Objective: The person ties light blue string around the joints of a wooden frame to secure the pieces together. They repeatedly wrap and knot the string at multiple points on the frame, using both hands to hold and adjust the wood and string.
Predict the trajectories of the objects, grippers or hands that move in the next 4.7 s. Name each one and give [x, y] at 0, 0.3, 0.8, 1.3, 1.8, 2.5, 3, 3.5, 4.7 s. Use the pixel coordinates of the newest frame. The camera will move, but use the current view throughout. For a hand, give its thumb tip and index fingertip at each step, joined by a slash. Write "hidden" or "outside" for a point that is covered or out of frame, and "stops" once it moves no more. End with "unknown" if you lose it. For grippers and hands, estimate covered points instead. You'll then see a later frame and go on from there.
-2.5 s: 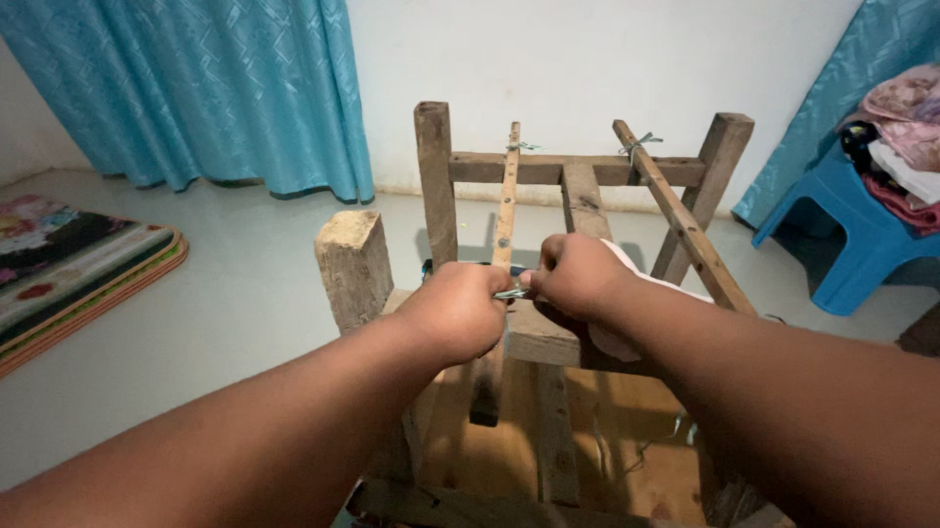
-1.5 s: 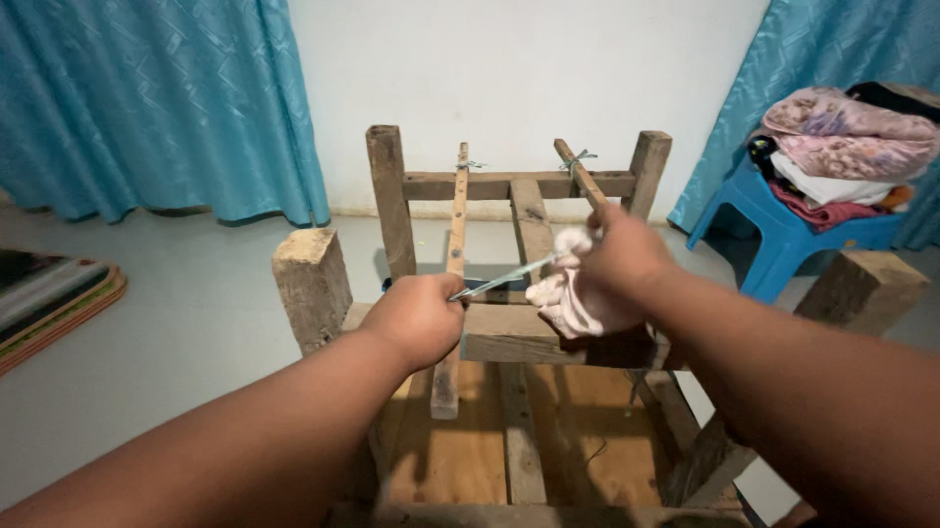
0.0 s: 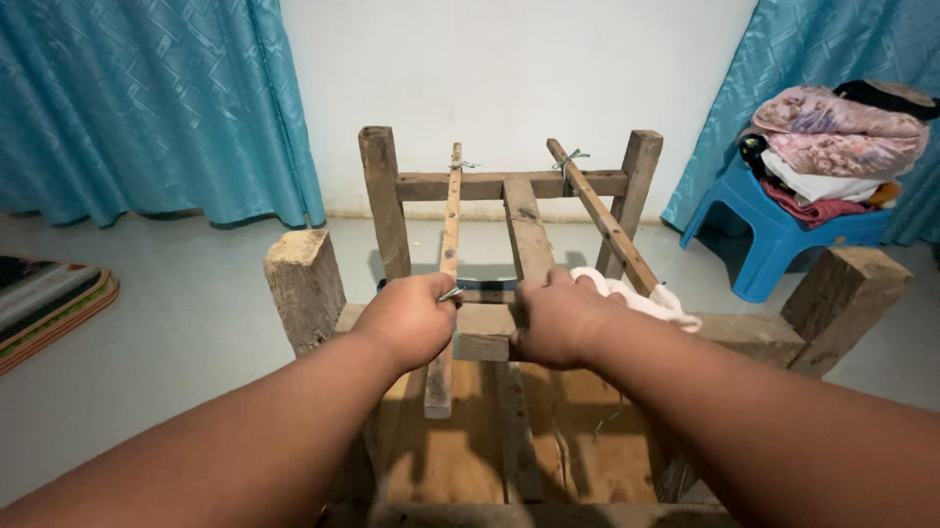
right hand: [515, 347]/[524, 299] [528, 339]/[522, 300] [500, 446]/[488, 411] [483, 432]/[465, 372] [469, 408]/[463, 378] [469, 425]/[479, 420] [474, 434]/[469, 377] [461, 401]/[455, 374] [472, 398]/[463, 398]

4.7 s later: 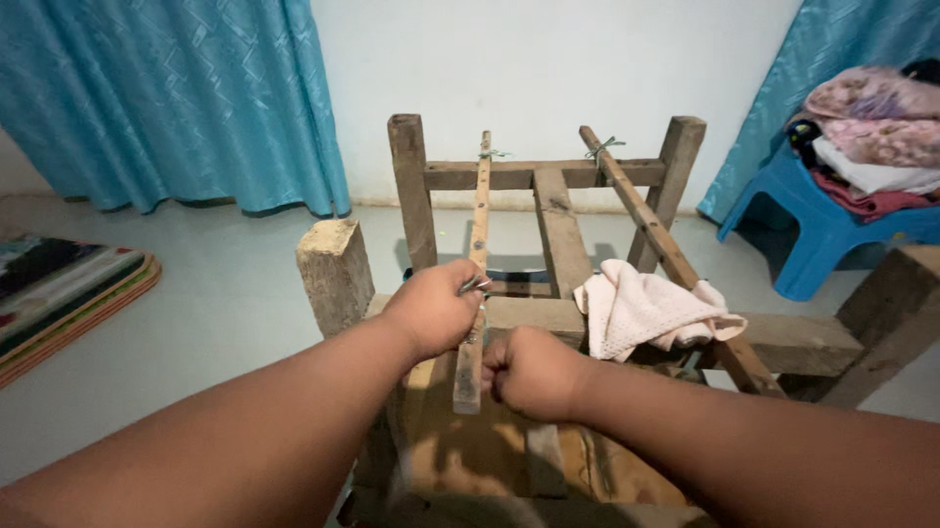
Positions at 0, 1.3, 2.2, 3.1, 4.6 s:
left hand: [477, 297]/[481, 288] [479, 303]/[477, 291] [456, 307]/[452, 305] [504, 281]/[501, 300] [489, 298]/[477, 306]
right hand: [502, 389]/[493, 389] [502, 382]/[503, 384] [515, 334]/[505, 332] [505, 312]/[501, 316] [501, 315]/[500, 307]

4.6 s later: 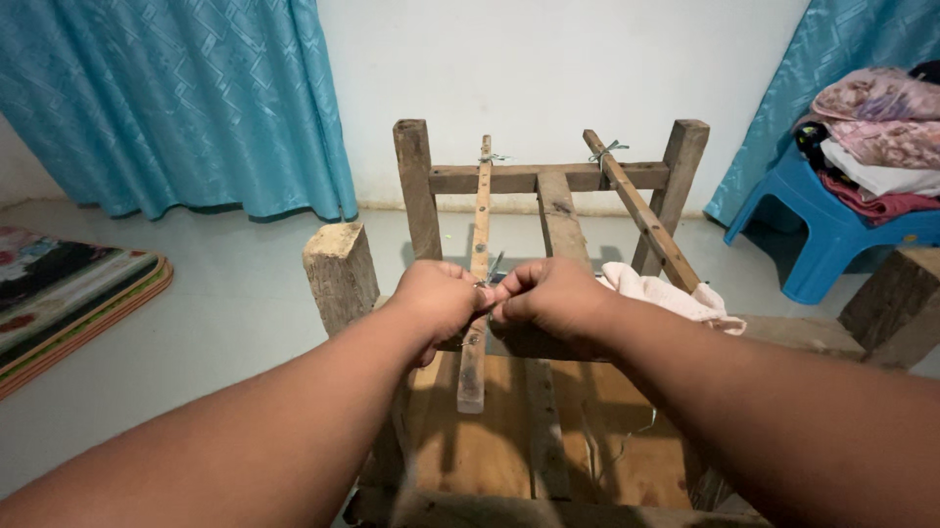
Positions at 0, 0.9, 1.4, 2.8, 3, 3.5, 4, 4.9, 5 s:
light blue string: [489, 285] [479, 300] [495, 308] [490, 281] [489, 285] [490, 302] stops
left hand: [487, 297]/[476, 305] [467, 301]/[458, 277] [487, 299]/[491, 288] [484, 300]/[481, 293] [478, 296]/[475, 290] [466, 331]/[479, 307] [473, 324]/[480, 311] [478, 306]/[478, 306] [482, 300]/[476, 303]
right hand: [499, 314]/[498, 306] [490, 311]/[489, 311] [481, 294]/[486, 307] [495, 312]/[494, 312] [492, 312]/[493, 311] [495, 312]/[496, 312] [496, 313]/[498, 314] [482, 311]/[495, 310] [486, 310]/[497, 313]

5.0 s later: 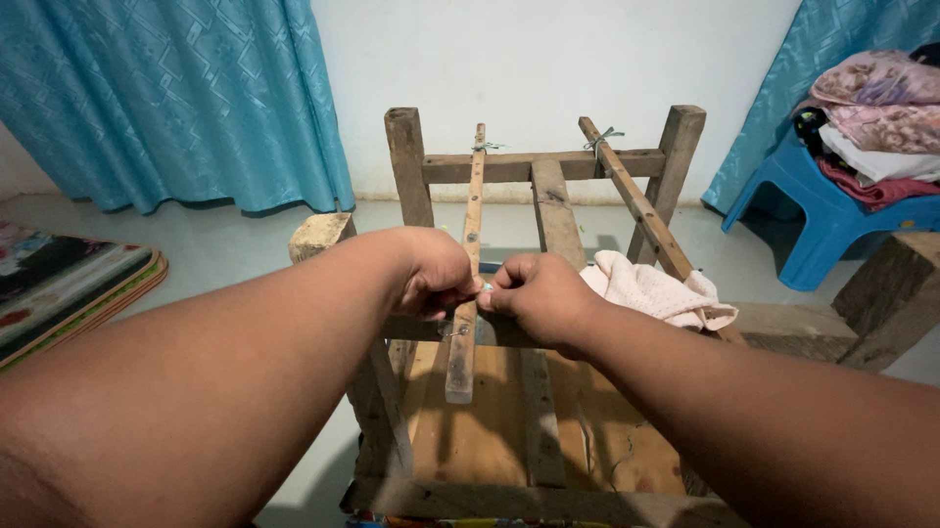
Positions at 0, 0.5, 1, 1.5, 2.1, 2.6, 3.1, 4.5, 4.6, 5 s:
left hand: [477, 289]/[471, 291] [475, 284]/[456, 278] [453, 276]/[441, 271] [451, 282]/[450, 282] [471, 261]/[474, 282] [469, 268]/[473, 278] [466, 263]/[473, 278] [474, 270]/[477, 281] [472, 269]/[479, 281] [482, 300]/[478, 282]
right hand: [481, 298]/[491, 301] [493, 283]/[492, 289] [492, 315]/[500, 316] [493, 307]/[500, 313] [501, 311]/[483, 301] [509, 317]/[494, 318] [506, 308]/[489, 303] [501, 307]/[494, 309] [498, 303]/[492, 304] [495, 294]/[493, 297]

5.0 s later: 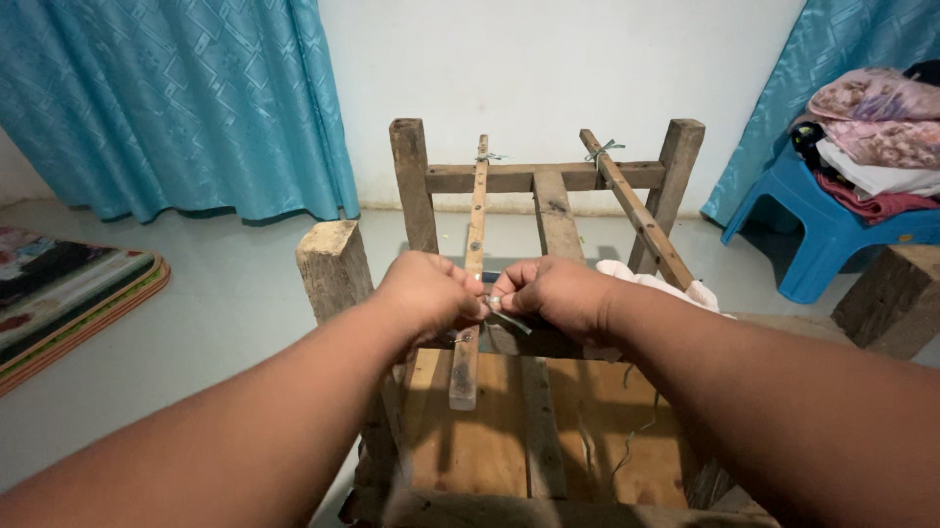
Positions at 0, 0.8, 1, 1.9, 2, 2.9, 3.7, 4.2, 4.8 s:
light blue string: [491, 307] [486, 312] [479, 313] [465, 295] [470, 296] [472, 285] [472, 288] [478, 291] [483, 301]
left hand: [485, 310]/[481, 292] [481, 308]/[480, 303] [476, 307]/[481, 302] [482, 298]/[468, 298] [479, 299]/[456, 291] [491, 301]/[475, 302] [469, 288]/[465, 291] [482, 299]/[475, 296] [486, 305]/[472, 306]
right hand: [498, 304]/[496, 307] [499, 295]/[488, 290] [489, 304]/[478, 301] [473, 302]/[480, 306] [474, 300]/[478, 305] [475, 298]/[477, 306] [482, 304]/[479, 306] stops

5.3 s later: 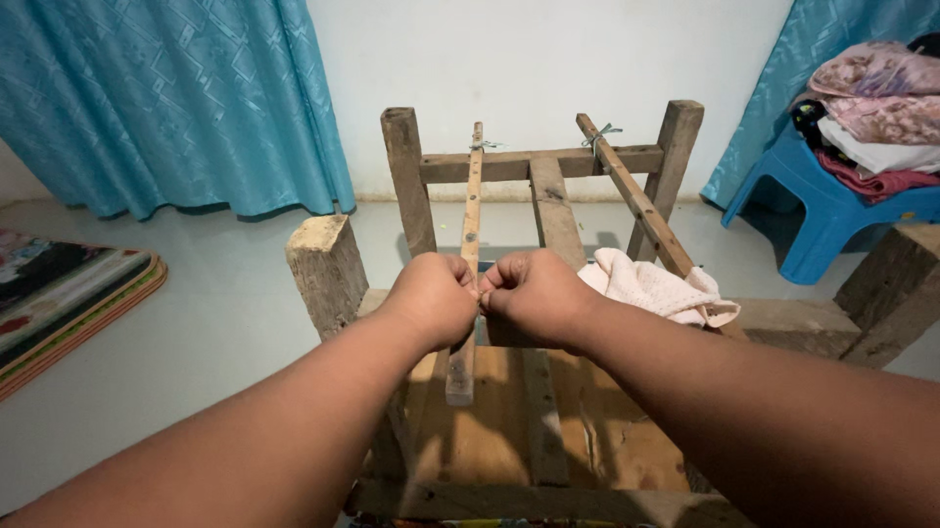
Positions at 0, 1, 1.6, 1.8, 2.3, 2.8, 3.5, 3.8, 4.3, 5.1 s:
pale pink cloth: [654, 290] [654, 290] [654, 290] [654, 290] [654, 290] [616, 300] [607, 282] [590, 290] [590, 284] [487, 295]
left hand: [480, 293]/[471, 300] [485, 283]/[480, 296] [481, 285]/[472, 293] [480, 280]/[465, 287] [450, 272]/[453, 274] [435, 268]/[439, 250] [423, 293]/[431, 291] [428, 292]/[429, 292] [431, 294]/[431, 292] [430, 292]/[459, 266]
right hand: [486, 299]/[485, 302] [488, 297]/[493, 300] [488, 303]/[504, 307] [491, 307]/[504, 306] [504, 304]/[504, 305] [588, 281]/[601, 241] [609, 258]/[611, 248] [576, 266]/[582, 255] [579, 279]/[579, 257] [488, 282]/[468, 270]

